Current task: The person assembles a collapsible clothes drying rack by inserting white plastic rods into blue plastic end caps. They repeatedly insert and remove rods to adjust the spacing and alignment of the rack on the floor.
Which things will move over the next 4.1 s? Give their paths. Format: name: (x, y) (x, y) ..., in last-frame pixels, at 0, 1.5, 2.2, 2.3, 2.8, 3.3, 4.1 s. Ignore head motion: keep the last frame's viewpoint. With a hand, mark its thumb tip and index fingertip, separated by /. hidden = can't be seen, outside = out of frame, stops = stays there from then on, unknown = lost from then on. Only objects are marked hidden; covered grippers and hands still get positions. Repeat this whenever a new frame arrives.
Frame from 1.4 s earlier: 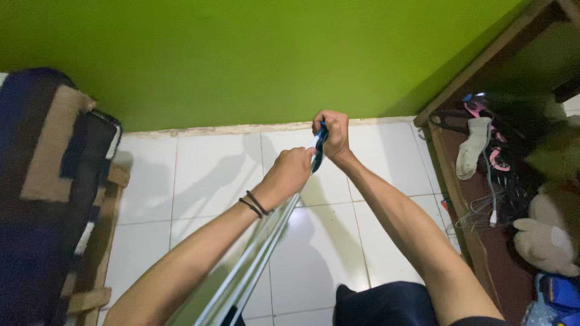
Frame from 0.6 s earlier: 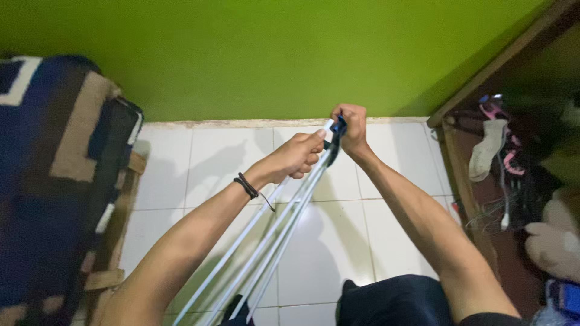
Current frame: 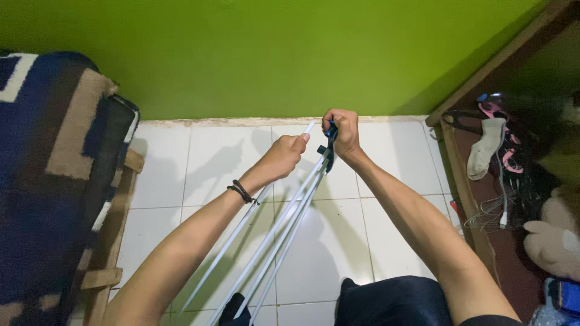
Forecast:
drying rack section with white rods and blue end caps: (270, 231) (308, 171) (308, 160) (309, 160) (309, 158) (311, 155) (307, 152)
left hand: (305, 134)/(296, 157) (331, 139)/(329, 134) (323, 128)/(317, 126) (323, 127)/(317, 126) (324, 125)/(318, 121) (326, 124)/(322, 120) (216, 92)/(210, 77)
right hand: (337, 116)/(328, 129) (489, 120)/(469, 124) (486, 126)/(467, 128) (484, 124)/(466, 126) (496, 113)/(490, 113) (455, 105)/(475, 87) (344, 121)/(351, 118)

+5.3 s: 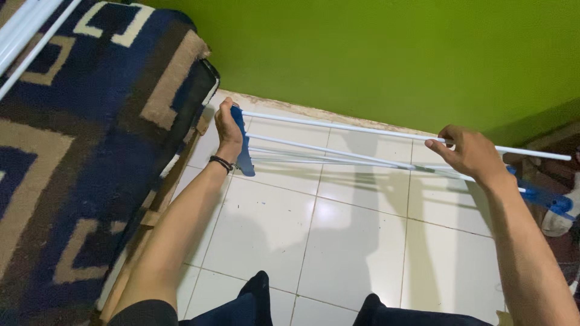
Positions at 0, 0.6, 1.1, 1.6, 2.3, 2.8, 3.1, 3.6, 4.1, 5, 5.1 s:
left hand: (225, 100)/(236, 112) (224, 94)/(228, 110) (219, 93)/(227, 105) (220, 92)/(230, 103) (217, 99)/(229, 107) (216, 101)/(228, 106) (215, 102)/(229, 107) (221, 106)/(232, 112) (224, 109)/(229, 115) (220, 115)/(227, 120) (219, 115)/(226, 120)
right hand: (428, 143)/(443, 139) (441, 146)/(456, 128) (529, 181)/(556, 170) (551, 186)/(564, 182) (566, 164)/(574, 160) (560, 162)/outside (528, 138)/(565, 113) (293, 134)/(297, 116) (286, 127)/(298, 124) (281, 126)/(300, 137) (279, 125)/(293, 135)

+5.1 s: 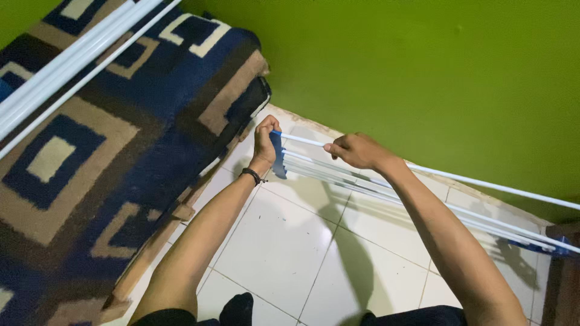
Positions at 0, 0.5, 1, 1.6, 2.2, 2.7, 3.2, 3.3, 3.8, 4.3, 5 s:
right hand: (325, 146)/(335, 158) (312, 139)/(318, 157) (311, 150)/(330, 151) (307, 141)/(335, 155) (308, 150)/(329, 157) (305, 141)/(334, 153) (311, 149)/(333, 152) (309, 148)/(331, 154) (308, 144)/(335, 155) (310, 150)/(332, 153) (310, 144)/(340, 157)

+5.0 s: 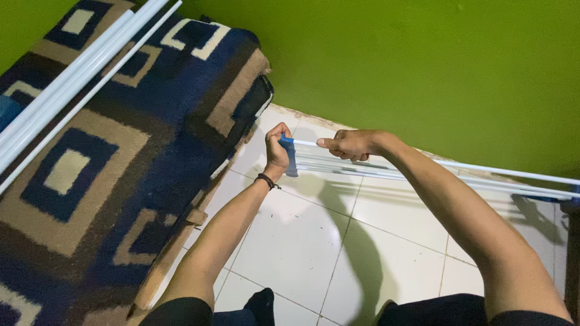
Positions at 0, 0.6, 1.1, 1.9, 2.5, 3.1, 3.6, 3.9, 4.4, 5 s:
left hand: (280, 134)/(285, 142) (280, 133)/(285, 142) (281, 136)/(286, 143) (281, 127)/(290, 134) (286, 137)/(288, 143) (286, 137)/(288, 144) (291, 140)/(291, 147) stops
right hand: (318, 142)/(350, 152) (320, 149)/(341, 156) (319, 144)/(348, 152) (317, 146)/(326, 145) (313, 145)/(338, 154) (315, 153)/(333, 155) (318, 148)/(345, 156) (320, 155)/(340, 154) (317, 148)/(345, 154) (321, 159)/(341, 159)

